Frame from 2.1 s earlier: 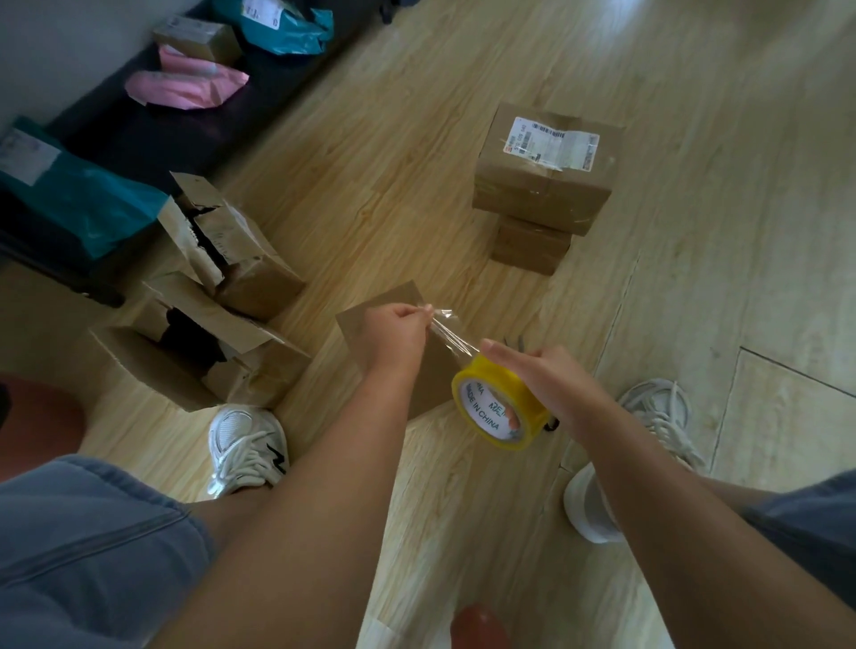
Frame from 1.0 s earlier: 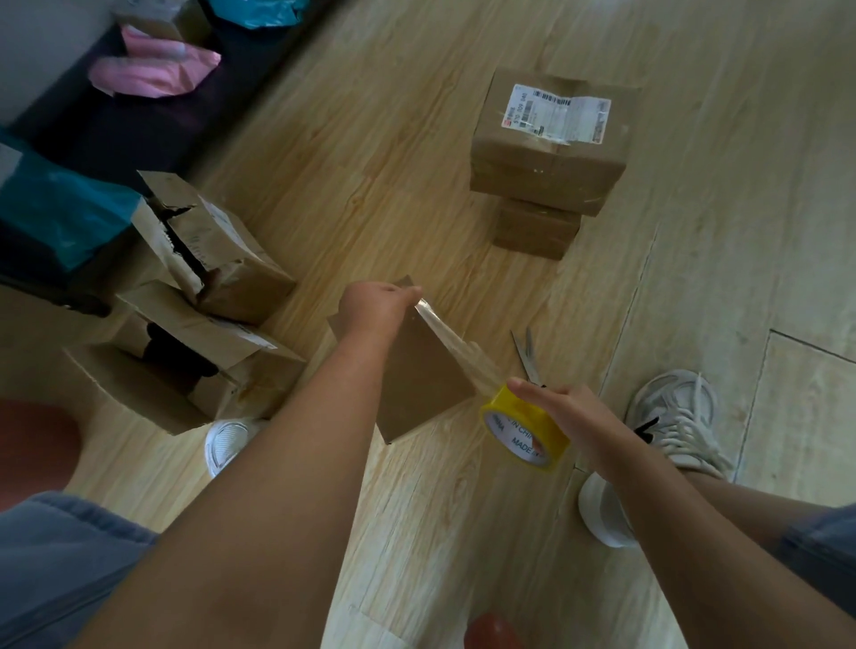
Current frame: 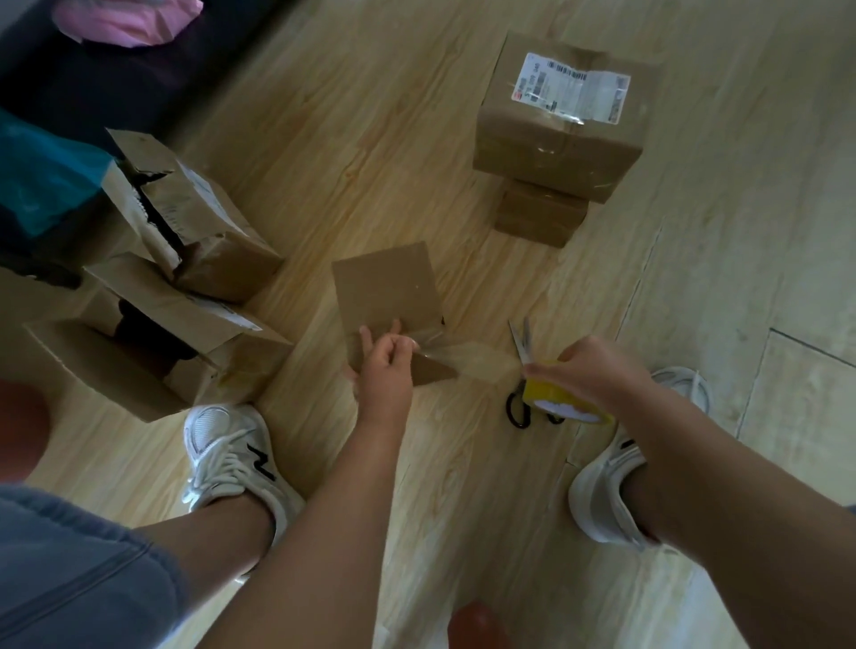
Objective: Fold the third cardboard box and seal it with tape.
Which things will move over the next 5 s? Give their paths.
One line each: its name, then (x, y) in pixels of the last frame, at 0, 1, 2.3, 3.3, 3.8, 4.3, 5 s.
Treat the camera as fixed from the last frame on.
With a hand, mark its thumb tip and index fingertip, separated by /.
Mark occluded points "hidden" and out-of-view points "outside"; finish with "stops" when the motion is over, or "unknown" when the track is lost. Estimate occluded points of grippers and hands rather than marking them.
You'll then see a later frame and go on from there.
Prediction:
small cardboard box with shipping label: (393, 316) (408, 289) (407, 282) (420, 285) (422, 285) (421, 294) (437, 304)
yellow roll of clear tape: (564, 399) (540, 321) (523, 330) (510, 345) (511, 346) (509, 356) (523, 340)
left hand: (406, 339)/(422, 355) (391, 306)/(393, 314) (436, 325)/(431, 295) (446, 297)/(415, 272) (454, 321)/(435, 282) (469, 364)/(461, 309) (454, 355)/(404, 308)
right hand: (524, 366)/(573, 385) (497, 298)/(550, 303) (484, 305)/(532, 313) (491, 325)/(529, 343) (488, 327)/(526, 347) (490, 335)/(529, 349) (477, 313)/(529, 326)

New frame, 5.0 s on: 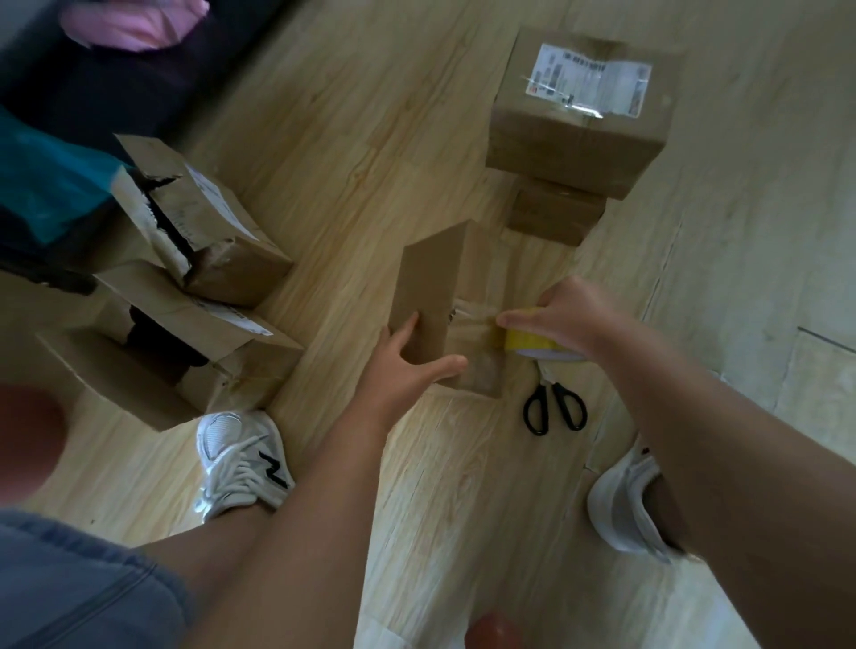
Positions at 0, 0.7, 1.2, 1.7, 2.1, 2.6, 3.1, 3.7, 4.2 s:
small cardboard box with shipping label: (452, 308) (438, 306) (456, 328) (458, 330) (458, 330) (470, 333) (433, 339) stops
yellow roll of clear tape: (542, 343) (503, 329) (523, 356) (538, 375) (537, 385) (525, 387) (502, 358) (502, 348) (511, 344)
left hand: (470, 359)/(417, 310) (411, 342)/(394, 300) (403, 355)/(400, 326) (402, 354)/(405, 328) (402, 354)/(405, 328) (407, 357)/(400, 306) (452, 388)/(401, 343) (464, 392)/(437, 350) (463, 383)/(442, 330)
right hand: (493, 315)/(547, 328) (480, 288)/(524, 313) (495, 325)/(540, 351) (501, 326)/(552, 353) (503, 325)/(556, 350) (514, 345)/(551, 374) (479, 321)/(515, 328) (481, 323)/(507, 317) (554, 393)/(576, 405)

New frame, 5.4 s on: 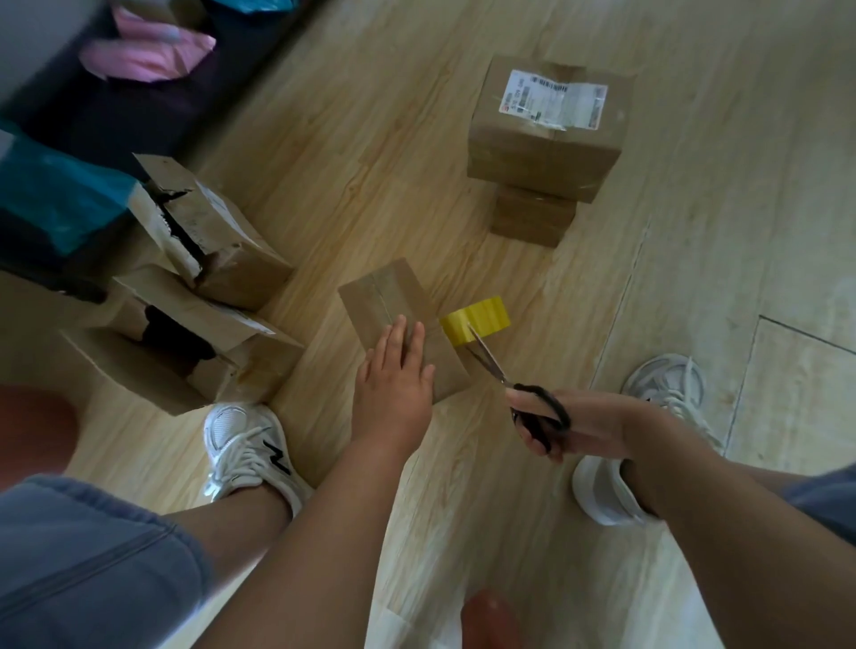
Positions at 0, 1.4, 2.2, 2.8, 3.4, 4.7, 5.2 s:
yellow roll of clear tape: (476, 320) (467, 304) (468, 266) (480, 268) (510, 294) (505, 290) (522, 295)
black-handled scissors: (511, 387) (479, 361) (531, 361) (532, 373) stops
left hand: (426, 359)/(413, 315) (460, 304)/(455, 313) (465, 273)/(463, 268) (487, 278)/(477, 271) (447, 313)/(455, 299) (472, 306)/(476, 310) (477, 304)/(475, 315)
right hand: (496, 400)/(522, 433) (460, 372)/(500, 406) (523, 380)/(548, 400) (523, 296)/(510, 313) (530, 284)/(521, 289) (515, 293)/(509, 297) (513, 295)/(519, 306)

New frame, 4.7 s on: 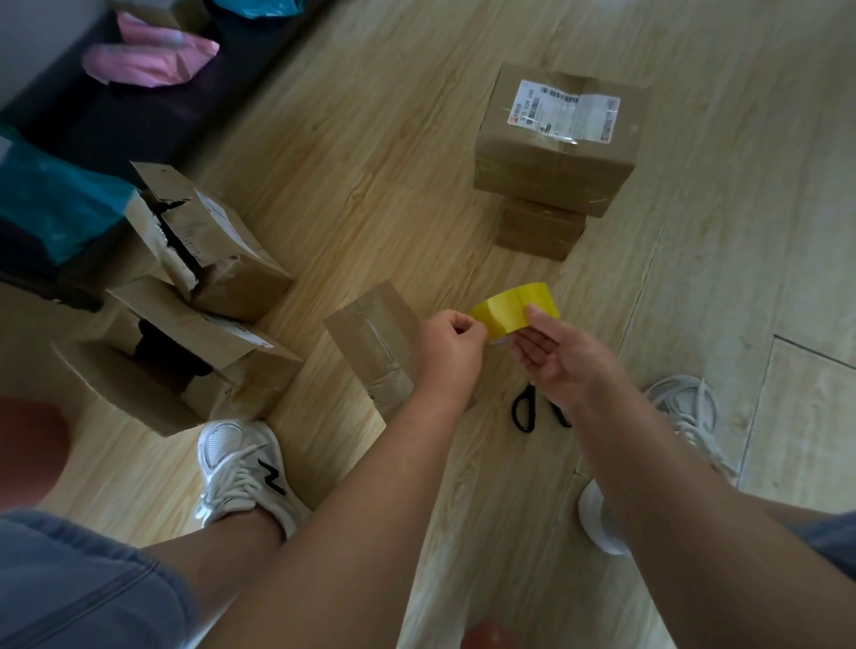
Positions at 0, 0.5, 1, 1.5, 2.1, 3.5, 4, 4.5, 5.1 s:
small cardboard box with shipping label: (396, 359) (396, 359) (403, 358) (401, 353) (388, 355) (395, 379) (411, 359) (412, 338) (417, 320)
yellow roll of clear tape: (514, 313) (532, 318) (557, 365) (547, 360) (544, 376) stops
left hand: (478, 325)/(481, 329) (483, 323)/(481, 334) (412, 355)/(395, 327) (407, 349)/(400, 313) (395, 370)/(375, 332) (402, 357)/(344, 352) (361, 362)/(357, 327) (432, 379)/(385, 302) (457, 378)/(382, 304)
right hand: (523, 312)/(516, 316) (521, 313)/(526, 325) (540, 328)/(555, 349) (561, 337)/(555, 331) (440, 366)/(428, 392) (474, 380)/(472, 367) (500, 375)/(485, 372) (500, 386)/(492, 338) (503, 378)/(500, 322)

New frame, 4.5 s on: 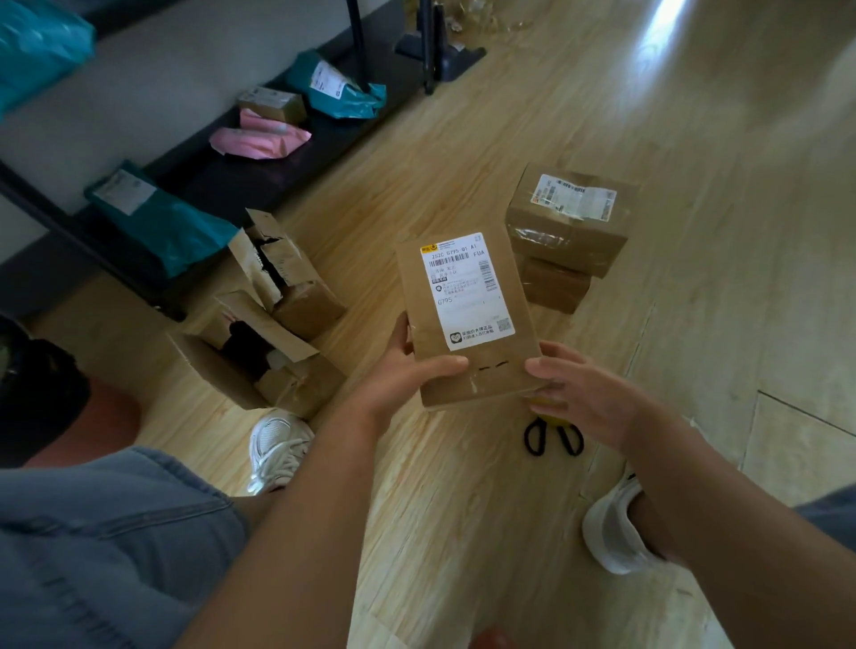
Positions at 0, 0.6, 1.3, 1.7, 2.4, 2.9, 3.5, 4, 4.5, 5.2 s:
small cardboard box with shipping label: (469, 314) (468, 311) (450, 387) (451, 382) (439, 380) (440, 399) (439, 406) stops
yellow roll of clear tape: (548, 408) (548, 408) (548, 408) (548, 408) (559, 377) (561, 381) (520, 350) (489, 360) (495, 359) (503, 349)
left hand: (470, 366)/(436, 314) (487, 373)/(432, 317) (426, 396)/(392, 362) (425, 399)/(391, 377) (443, 394)/(421, 352) (434, 409)/(413, 374) (479, 348)/(474, 337) (463, 346)/(458, 347) (465, 348)/(459, 340) (495, 323)/(509, 304)
right hand: (520, 374)/(514, 349) (522, 376)/(521, 338) (488, 362)/(490, 357) (506, 372)/(498, 361) (572, 405)/(569, 414) (578, 419)/(559, 413) (544, 377)/(532, 377) (509, 380)/(493, 383) (503, 375)/(488, 372) (509, 357)/(501, 323)

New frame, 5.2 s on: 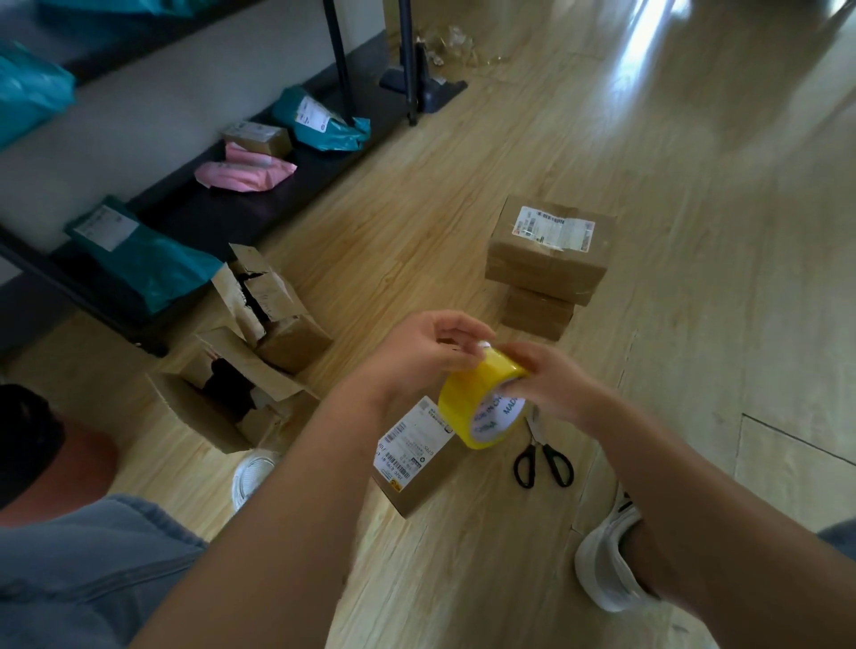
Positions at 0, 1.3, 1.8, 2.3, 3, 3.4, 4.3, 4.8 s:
yellow roll of clear tape: (483, 397) (478, 380) (486, 401) (524, 426) (500, 418) (500, 422) stops
left hand: (477, 362)/(491, 343) (433, 330)/(426, 324) (426, 353)/(420, 349) (427, 358)/(423, 353) (426, 362)/(421, 360) (432, 370)/(421, 363) (444, 376)/(424, 364) (449, 390)/(420, 368)
right hand: (494, 393)/(484, 359) (460, 367)/(489, 379) (483, 388)/(510, 414) (508, 416)/(546, 450) (492, 419)/(523, 441) (491, 421)/(524, 445) (492, 423)/(521, 448) (484, 418)/(520, 450)

